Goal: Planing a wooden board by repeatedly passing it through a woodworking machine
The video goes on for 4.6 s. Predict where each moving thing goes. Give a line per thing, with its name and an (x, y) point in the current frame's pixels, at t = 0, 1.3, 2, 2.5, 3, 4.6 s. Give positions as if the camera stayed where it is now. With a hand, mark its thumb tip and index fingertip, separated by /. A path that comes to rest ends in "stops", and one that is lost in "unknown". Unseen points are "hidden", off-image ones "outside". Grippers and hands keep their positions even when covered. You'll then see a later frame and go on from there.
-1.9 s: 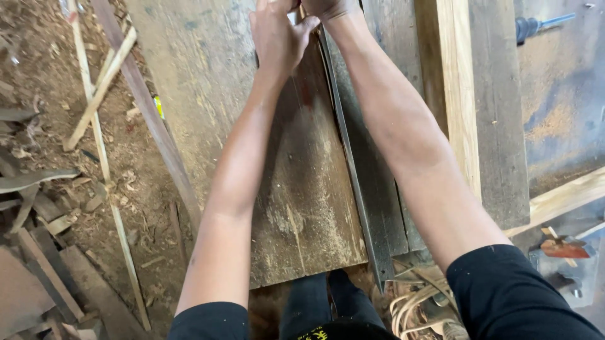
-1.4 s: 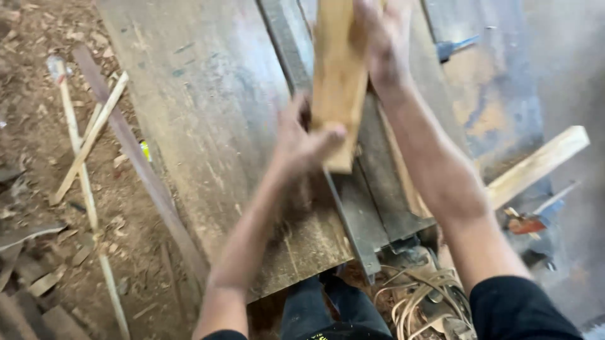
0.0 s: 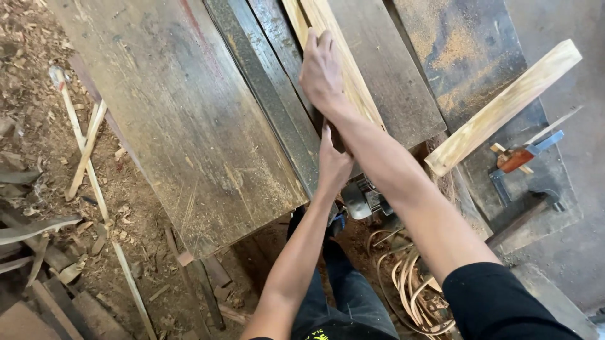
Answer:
light wooden board with slotted end: (304, 33) (320, 68) stops
pale yellow wooden board: (504, 107) (479, 124) (504, 128) (450, 118) (378, 76) (245, 67)
left hand: (360, 143)/(326, 117) (366, 320)/(358, 324) (373, 327)/(350, 333) (388, 239)/(367, 195) (243, 176)/(261, 151) (247, 108)/(235, 94)
right hand: (316, 64)/(312, 35) (468, 133)/(481, 144) (507, 144)/(489, 139) (416, 162)/(430, 137) (344, 123)/(285, 57) (193, 72)/(213, 76)

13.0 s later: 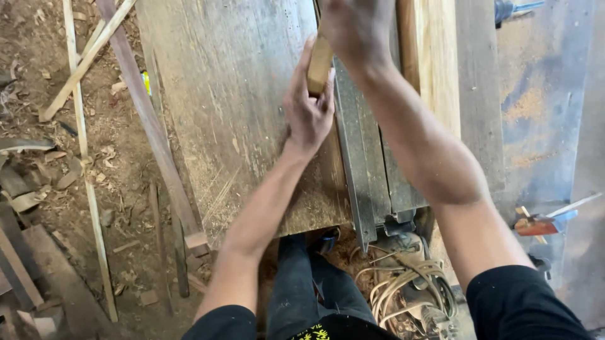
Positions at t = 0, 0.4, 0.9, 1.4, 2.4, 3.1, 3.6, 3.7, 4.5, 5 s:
pale yellow wooden board: (323, 52) (352, 55) (349, 62) (351, 58) (352, 59) (347, 57) (344, 44) (347, 29) (347, 9) (344, 5)
left hand: (329, 77)/(312, 49) (338, 114)/(319, 92) (336, 110)/(327, 113) (326, 112)/(324, 106) (323, 112)/(325, 107) (324, 104)/(324, 97) (323, 93)/(323, 91) (322, 90)/(322, 85) (324, 84)/(322, 79) (324, 78)/(321, 76)
right hand: (340, 8)/outside (349, 42)/(356, 48) (338, 65)/(347, 56) (331, 70)/(333, 46) (334, 78)/(335, 54) (332, 65)/(331, 46) (330, 50)/(338, 57) (330, 47)/(333, 42) (326, 35)/(322, 11) (326, 29)/(323, 3)

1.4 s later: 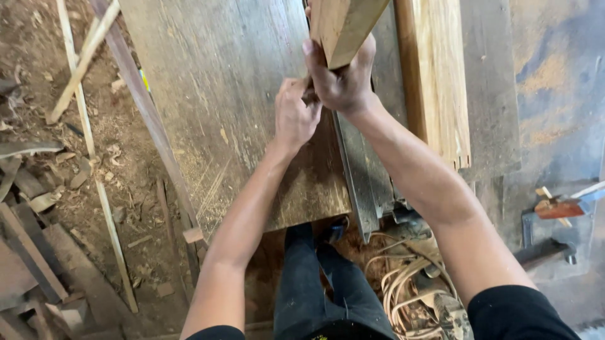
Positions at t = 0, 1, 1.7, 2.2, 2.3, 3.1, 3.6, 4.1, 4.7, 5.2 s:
pale yellow wooden board: (338, 30) (340, 31) (335, 30) (331, 14) outside outside outside outside outside outside
left hand: (319, 95)/(317, 89) (316, 96)/(318, 90) (317, 87)/(316, 78) (314, 74)/(314, 71) (314, 71)/(313, 65) (315, 64)/(313, 59) (315, 58)/(311, 55) (311, 53)/(308, 54) (312, 45)/(308, 45) (313, 39)/(307, 41)
right hand: (309, 43)/(312, 14) (317, 53)/(315, 24) (313, 38)/(310, 15) (309, 20)/(320, 28) (307, 16)/(312, 10) (304, 3)/outside outside outside outside outside

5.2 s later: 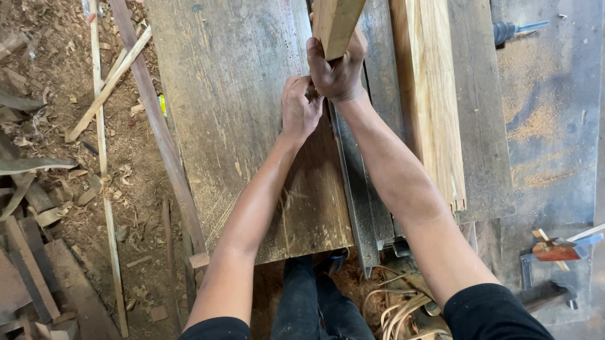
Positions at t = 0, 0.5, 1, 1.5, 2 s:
left hand: (324, 87)/(318, 88) (323, 83)/(317, 83) (319, 83)/(316, 82) (321, 77)/(315, 80) (320, 76)/(315, 76)
right hand: (316, 40)/(311, 20) (314, 35)/(313, 18) (310, 34)/(311, 28) (312, 26)/(322, 37) (311, 20)/(322, 34)

